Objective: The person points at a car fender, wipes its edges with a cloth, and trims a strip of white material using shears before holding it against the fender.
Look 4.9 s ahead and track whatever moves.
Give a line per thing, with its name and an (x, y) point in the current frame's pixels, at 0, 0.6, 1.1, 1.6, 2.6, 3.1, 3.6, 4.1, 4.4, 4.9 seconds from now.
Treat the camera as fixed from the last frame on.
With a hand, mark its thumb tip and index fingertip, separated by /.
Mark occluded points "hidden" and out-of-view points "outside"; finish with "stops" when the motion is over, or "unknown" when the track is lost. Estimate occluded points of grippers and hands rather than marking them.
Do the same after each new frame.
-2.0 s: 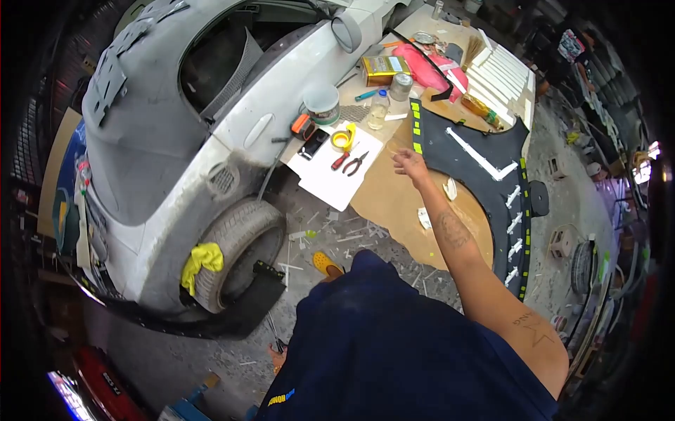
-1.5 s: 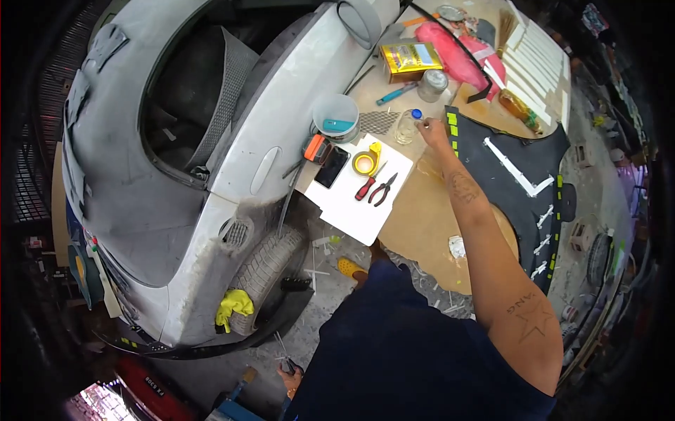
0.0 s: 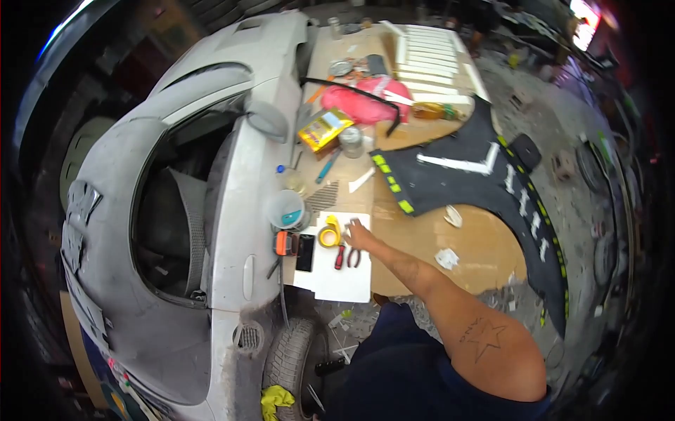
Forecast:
shears with red and black handles: (317, 401) (348, 369) (498, 338) (580, 319) (609, 269) (551, 247) (500, 250) stops
crumpled white cloth: (446, 258) (446, 258) (446, 258) (446, 258) (446, 258) (446, 258) (446, 258) (446, 258) (443, 256) (526, 221)
left hand: (324, 402)/(303, 398) (353, 384)/(340, 370) (495, 356)/(496, 340) (580, 326)/(586, 313) (612, 282)/(609, 270) (560, 250)/(550, 256) (508, 248)/(500, 261) (440, 261)/(429, 269) (442, 265)/(432, 268) (527, 220)/(517, 233)
right hand: (341, 236)/(346, 229) (476, 395)/(475, 399) (520, 406)/(516, 406) (574, 373)/(569, 373) (616, 251)/(613, 252) (592, 219)/(590, 222) (549, 161)/(548, 163) (525, 163)/(515, 161) (525, 163)/(517, 165) (530, 166)/(519, 173)

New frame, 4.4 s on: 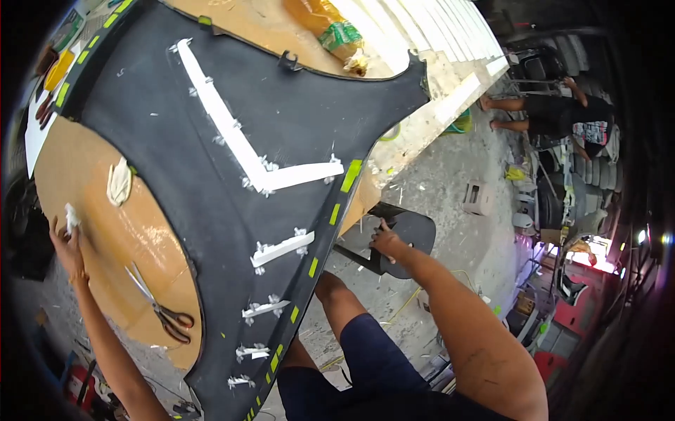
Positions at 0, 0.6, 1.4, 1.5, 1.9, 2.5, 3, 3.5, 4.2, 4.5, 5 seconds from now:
crumpled white cloth: (71, 218) (132, 366) outside outside outside (403, 412) (404, 406) (384, 394) outside (235, 406) (257, 402)
black car fender: (237, 210) (237, 210) (237, 210) (237, 210) (237, 210) (237, 210) (237, 210) (237, 210) (243, 241) (221, 213) (226, 198)
green tape roll: (388, 133) (388, 133) (388, 133) (388, 133) (388, 133) (419, 156) (333, 33) (313, 7) (307, 18) stops
left hand: (71, 227)/(57, 216) (134, 368)/(100, 350) unknown
right hand: (386, 257)/(374, 246) (385, 270)/(363, 256) unknown

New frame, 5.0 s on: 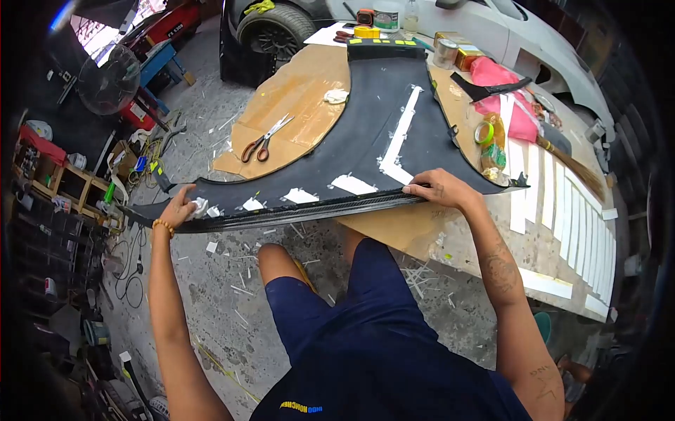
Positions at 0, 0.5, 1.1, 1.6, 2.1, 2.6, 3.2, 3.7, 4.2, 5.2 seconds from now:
crumpled white cloth: (198, 207) (203, 240) (231, 279) (334, 294) (310, 323) (307, 290) (411, 253) (359, 259) (278, 272) (179, 305)
left hand: (192, 207)/(193, 187) (199, 240)/(195, 218) (226, 285)/(208, 260) (328, 295)/(314, 264) (298, 319)/(274, 292) (308, 315)/(291, 282) (396, 289)/(397, 265) (334, 299)/(360, 269) (278, 325)/(287, 284) (208, 348)/(174, 332)
right hand: (408, 190)/(417, 188) (425, 182)/(429, 181) (432, 149)/(432, 142) (352, 279)/(349, 272) (322, 315)/(314, 290) (323, 286)/(323, 283) (422, 223)/(412, 246) (360, 212)/(361, 248) (281, 273)/(273, 251) (178, 311)/(182, 300)

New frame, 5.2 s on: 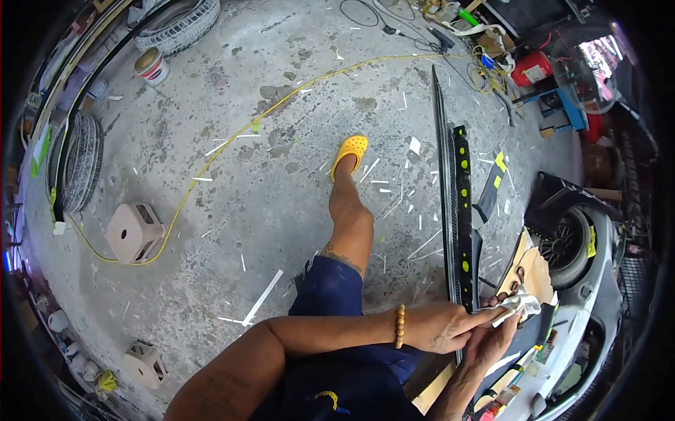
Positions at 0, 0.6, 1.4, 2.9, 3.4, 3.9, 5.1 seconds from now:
crumpled white cloth: (518, 307) (508, 332) (495, 391) (485, 385) (484, 387) (484, 394) (487, 385)
left hand: (471, 341)/(508, 303) (478, 352)/(495, 333) (468, 414)/(485, 388) (475, 392)/(490, 384) (466, 395)/(482, 392) (463, 405)/(484, 399) (453, 403)/(487, 387)
right hand: (518, 315)/(512, 295) (512, 349)/(509, 318) (497, 407)/(499, 380) (480, 389)/(481, 381) (479, 394)/(483, 386) (474, 396)/(482, 389) (481, 394)/(485, 382)

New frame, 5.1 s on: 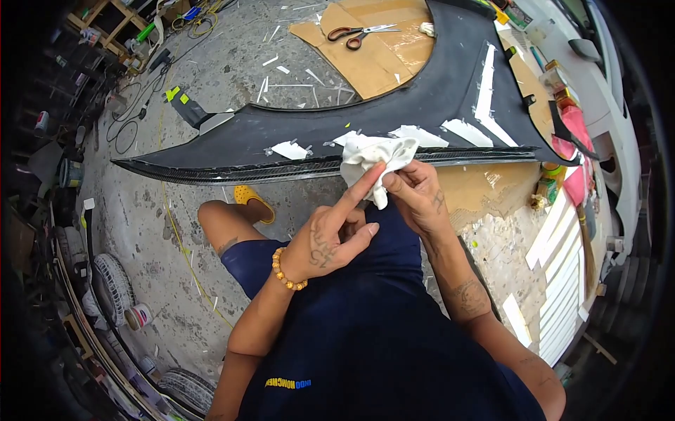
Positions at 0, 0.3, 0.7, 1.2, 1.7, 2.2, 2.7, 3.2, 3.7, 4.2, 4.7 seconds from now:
crumpled white cloth: (377, 160) (414, 154) (387, 184) (392, 183) (398, 178) (379, 172) (378, 175) (363, 219) (386, 189) (438, 188) (426, 210)
left hand: (370, 232)/(373, 165) (351, 213)/(377, 169) (334, 213)/(381, 197) (328, 214)/(373, 205) (325, 218)/(357, 189) (380, 241)/(370, 165) (337, 251)/(372, 187) (308, 264)/(356, 227) (378, 271)/(375, 194) (414, 267)/(413, 187) (428, 261)/(434, 211)
right hand: (384, 179)/(372, 161) (416, 172)/(407, 152) (390, 195)/(380, 183) (387, 194)/(377, 181) (394, 186)/(384, 175) (387, 190)/(377, 178) (376, 188)/(368, 183) (364, 231)/(362, 213) (398, 204)/(399, 190) (456, 194)/(451, 174) (443, 219)/(437, 205)

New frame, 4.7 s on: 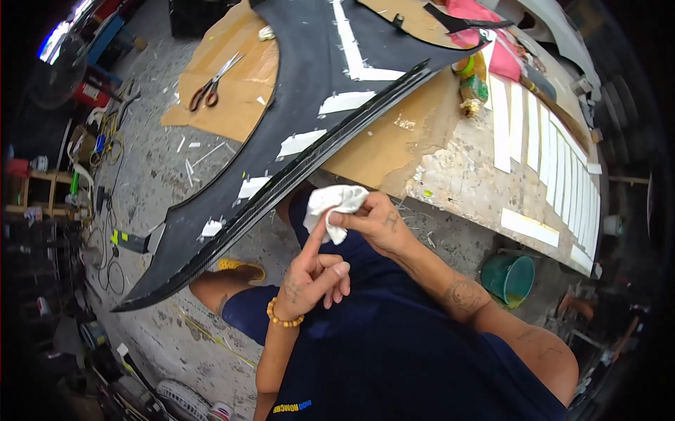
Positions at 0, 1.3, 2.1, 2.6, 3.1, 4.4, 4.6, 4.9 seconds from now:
crumpled white cloth: (333, 209) (401, 127) stops
wide white strip: (529, 227) (536, 230) (536, 243) (548, 139) (109, 361) (417, 95) (468, 99) (425, 36)
left hand: (344, 266)/(328, 213) (363, 250)/(369, 232) (361, 266)/(370, 249) (298, 313)/(306, 291) (211, 375)/(206, 359) (133, 163)/(142, 156) (192, 105)/(186, 105) (212, 101)/(201, 100)
right hand: (334, 219)/(327, 207) (519, 226)/(517, 236) (524, 249)/(524, 250) (572, 102)/(571, 80) (163, 326)/(156, 309) (444, 211)/(442, 183) (444, 189)/(449, 139) (432, 139)/(436, 99)

